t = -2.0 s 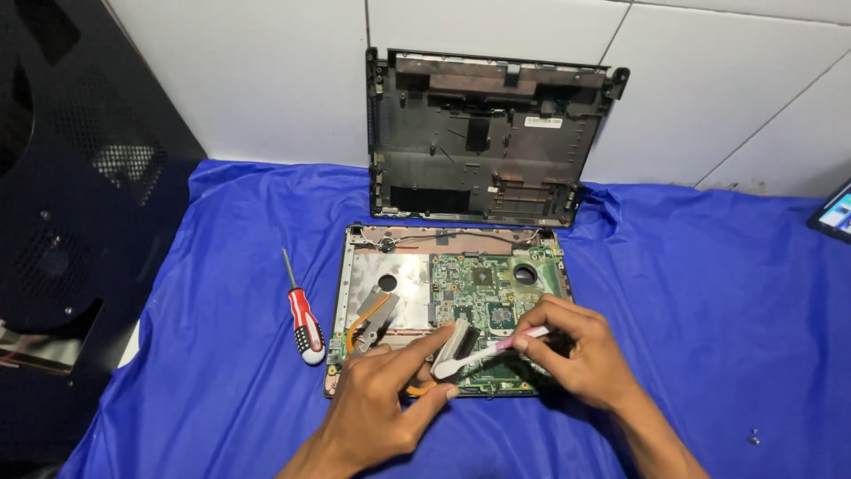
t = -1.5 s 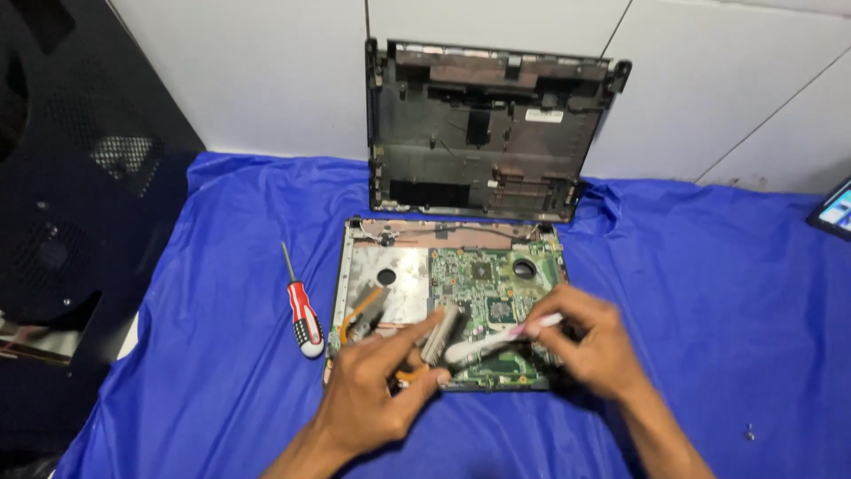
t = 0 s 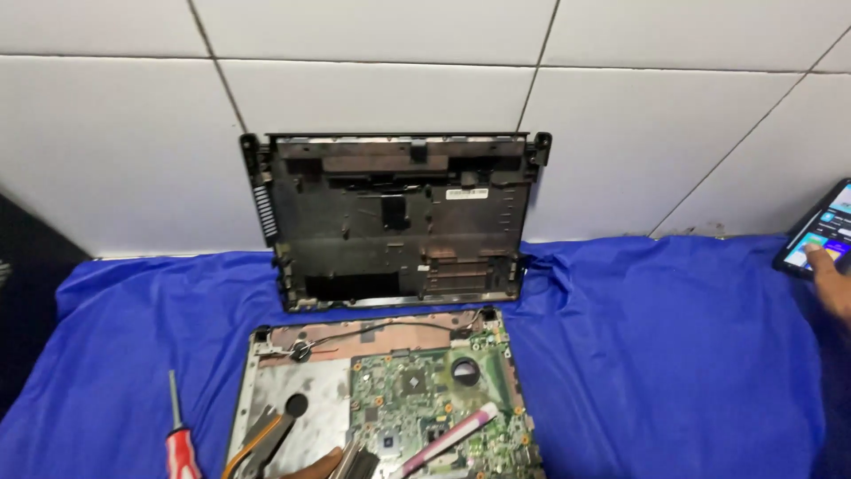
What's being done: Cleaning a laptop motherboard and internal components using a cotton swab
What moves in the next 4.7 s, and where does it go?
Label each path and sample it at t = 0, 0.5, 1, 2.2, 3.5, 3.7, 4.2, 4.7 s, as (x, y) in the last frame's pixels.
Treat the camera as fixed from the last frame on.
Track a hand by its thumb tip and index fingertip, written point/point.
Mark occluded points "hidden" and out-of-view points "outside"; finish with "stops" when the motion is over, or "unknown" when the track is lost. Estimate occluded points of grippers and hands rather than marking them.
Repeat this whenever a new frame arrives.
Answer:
white and pink toothbrush: (445, 440) (445, 440) (445, 440) (458, 391) (462, 404) (465, 380) (463, 395) (451, 409)
laptop heatsink with copper heat pipe: hidden hidden (271, 471) outside outside outside stops
right hand: (812, 243)/(812, 248) (801, 237)/(816, 222) (554, 339)/(544, 305) outside/(411, 460) outside (431, 476)/(429, 465) outside/(428, 468) outside/(423, 474)

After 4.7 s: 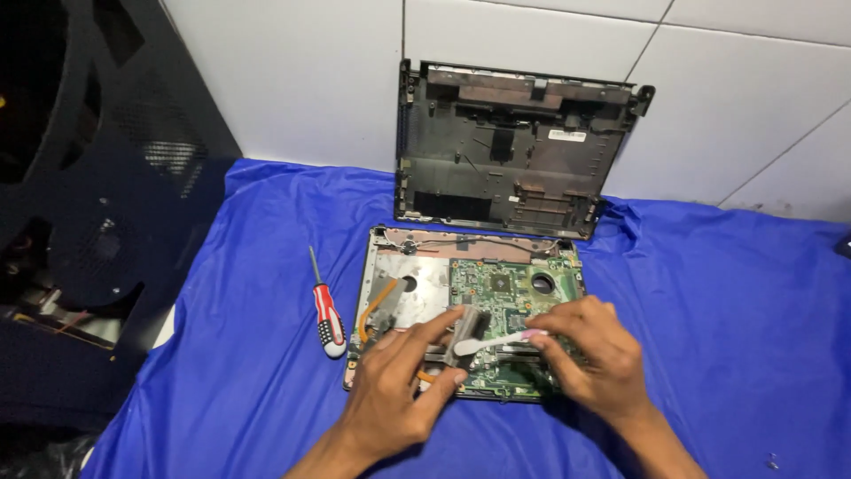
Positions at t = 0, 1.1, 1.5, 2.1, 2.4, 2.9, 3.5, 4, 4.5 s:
white and pink toothbrush: (512, 338) (604, 324) (555, 307) (495, 330) (510, 319) (520, 299) (584, 289) (581, 345) (536, 313)
laptop heatsink with copper heat pipe: (410, 333) (476, 301) (461, 331) (463, 342) (417, 292) (424, 282) (507, 365) (498, 383) (452, 356)
left hand: (463, 369)/(460, 310) (439, 352)/(392, 291) (434, 341)/(450, 321) (438, 344)/(452, 326) (395, 315)/(407, 295) (399, 321)/(403, 291) (454, 395)/(483, 368) (477, 377)/(486, 337) (428, 344)/(443, 327)
right hand: (538, 331)/(537, 323) (554, 330)/(549, 340) (537, 332)/(543, 304) (527, 339)/(516, 318) (542, 334)/(529, 317) (549, 327)/(534, 304) (561, 311)/(544, 304) (530, 331)/(532, 332) (540, 327)/(540, 306)

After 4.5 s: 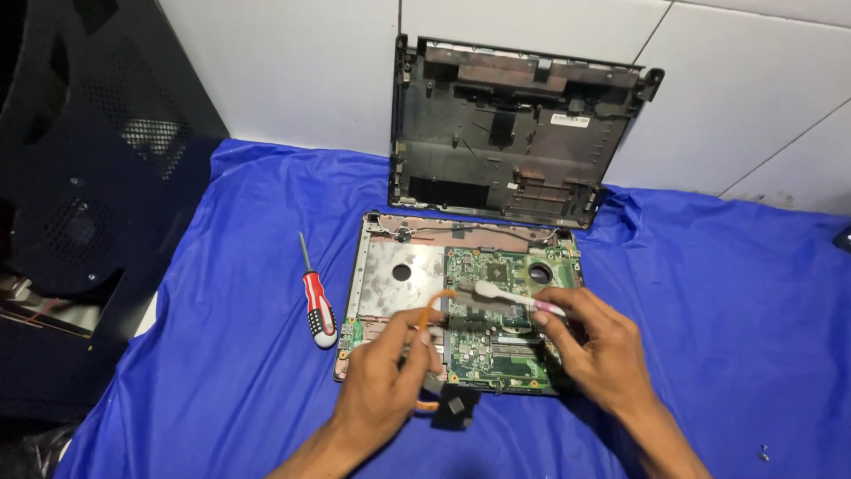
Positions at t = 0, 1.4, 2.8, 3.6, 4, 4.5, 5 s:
white and pink toothbrush: (532, 303) (528, 309) (542, 299) (520, 305) (527, 307) (523, 296) (533, 286)
laptop heatsink with copper heat pipe: (445, 349) (440, 349) (431, 343) (439, 355) (427, 341) (424, 335) (418, 331)
left hand: (421, 336)/(437, 318) (417, 337)/(430, 324) (414, 331)/(429, 321) (422, 338)/(439, 329) (407, 328)/(422, 318) (403, 322)/(415, 310) (399, 321)/(413, 309)
right hand: (537, 319)/(538, 298) (546, 307)/(552, 320) (553, 302)/(562, 318) (544, 303)/(546, 314) (544, 307)/(552, 318) (544, 304)/(546, 307) (546, 302)/(548, 300)

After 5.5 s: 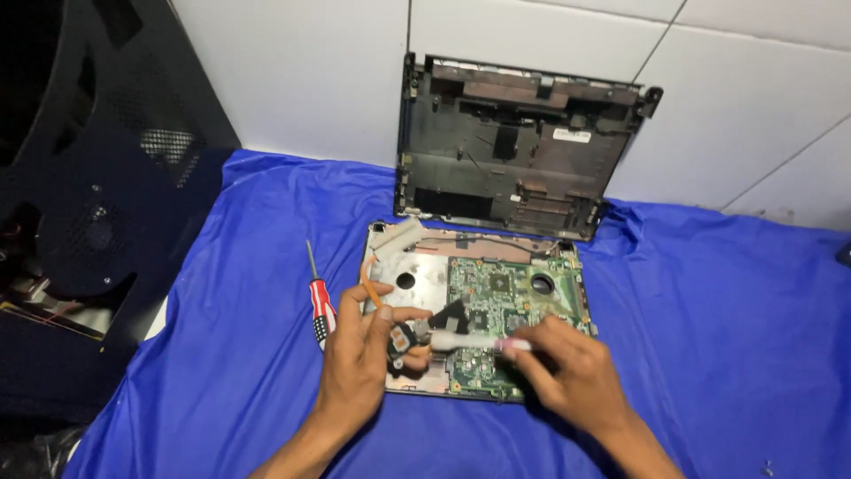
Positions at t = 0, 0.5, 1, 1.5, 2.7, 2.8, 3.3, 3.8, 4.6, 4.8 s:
white and pink toothbrush: (489, 343) (485, 331) (465, 347) (522, 310) (519, 329) (525, 303) (471, 339) (470, 314) (500, 274) (494, 275)
laptop heatsink with copper heat pipe: (399, 295) (397, 296) (404, 288) (380, 276) (314, 267) (316, 264) (291, 286) stops
left hand: (388, 307)/(391, 295) (389, 310)/(390, 294) (395, 314)/(397, 295) (375, 302)/(373, 286) (322, 290)/(304, 261) (346, 295)/(332, 266) (457, 361)/(447, 306) (446, 370)/(445, 307) stops
right hand: (516, 344)/(518, 338) (509, 340)/(513, 333) (486, 357)/(486, 345) (544, 325)/(547, 316) (537, 332)/(543, 324) (539, 326)/(540, 311) (483, 403)/(484, 350) (474, 378)/(480, 325) (506, 300)/(518, 292) (497, 291)/(513, 301)

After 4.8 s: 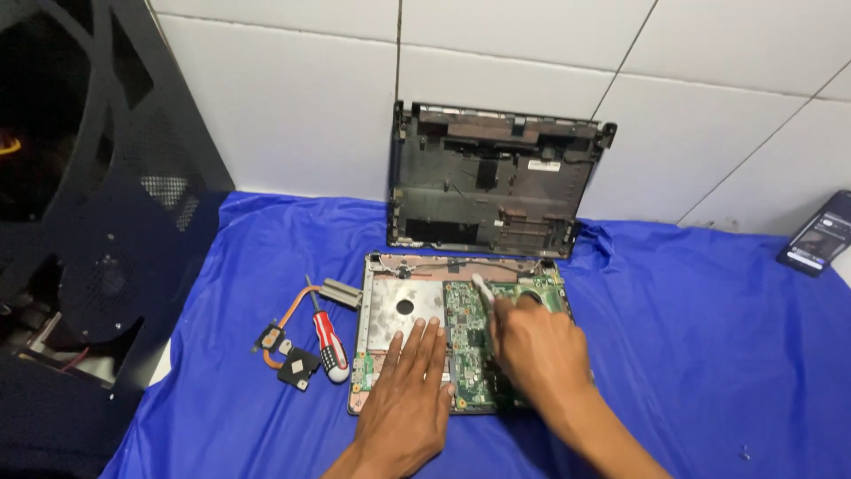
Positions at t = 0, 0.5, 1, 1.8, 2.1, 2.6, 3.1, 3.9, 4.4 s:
white and pink toothbrush: (488, 295) (495, 291) (558, 306) (564, 319) (538, 318) (550, 316) (547, 305) (519, 326) (545, 319)
right hand: (492, 310)/(507, 319) (498, 308)/(508, 311) (579, 319)/(561, 302) (594, 325)/(576, 316) (568, 325)/(555, 317) (579, 318)/(567, 305) (573, 313)/(562, 299) (555, 328)/(541, 319) (560, 324)/(561, 321)

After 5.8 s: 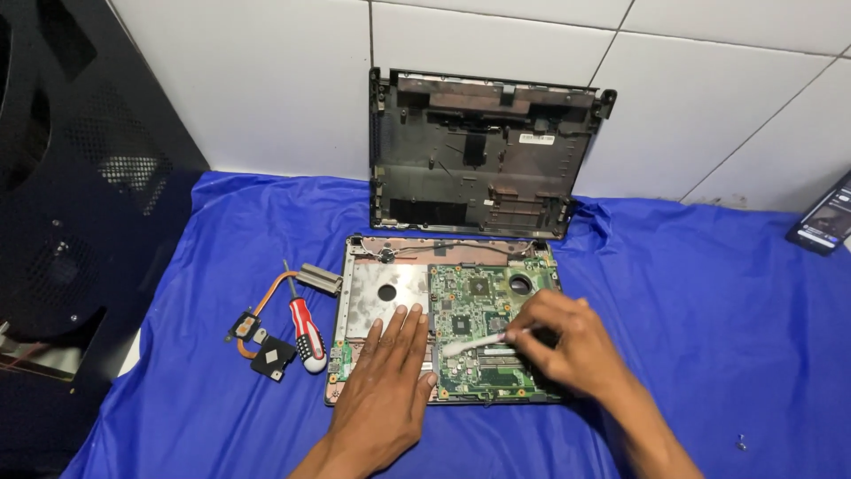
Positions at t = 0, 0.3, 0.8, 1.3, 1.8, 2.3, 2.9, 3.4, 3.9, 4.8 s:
white and pink toothbrush: (492, 339) (488, 350) (504, 361) (490, 372) (521, 367) (541, 349) (532, 339) (545, 339) (553, 329) (578, 321)
right hand: (510, 337)/(514, 338) (503, 344)/(512, 346) (518, 353)/(527, 354) (507, 360)/(515, 362) (532, 330)/(553, 345) (555, 309)/(577, 328) (538, 313)/(573, 324) (552, 307)/(579, 324) (572, 300)/(590, 322) (597, 294)/(610, 316)

